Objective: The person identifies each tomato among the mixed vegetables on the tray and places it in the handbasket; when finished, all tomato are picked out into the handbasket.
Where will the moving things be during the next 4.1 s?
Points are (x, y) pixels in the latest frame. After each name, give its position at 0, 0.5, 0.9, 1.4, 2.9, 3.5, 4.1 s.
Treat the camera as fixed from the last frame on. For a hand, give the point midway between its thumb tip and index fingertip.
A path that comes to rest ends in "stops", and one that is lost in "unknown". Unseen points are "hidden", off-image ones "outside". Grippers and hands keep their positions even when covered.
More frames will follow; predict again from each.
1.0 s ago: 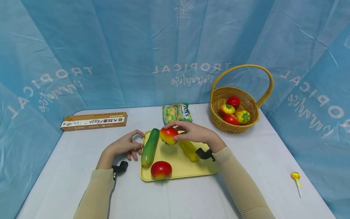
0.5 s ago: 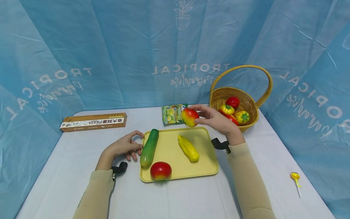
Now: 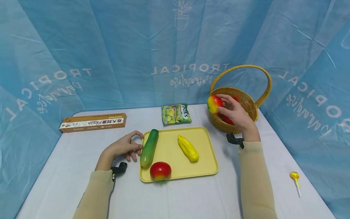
red and yellow tomato: (215, 104) (223, 106) (219, 109) stops
right hand: (212, 102) (220, 102) (221, 102) (218, 101) (160, 147) (155, 166) (154, 171)

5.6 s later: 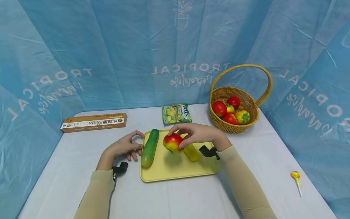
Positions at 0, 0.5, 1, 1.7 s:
red and yellow tomato: (173, 142) (195, 118) (219, 104) hidden
right hand: (170, 141) (193, 116) (218, 101) unknown

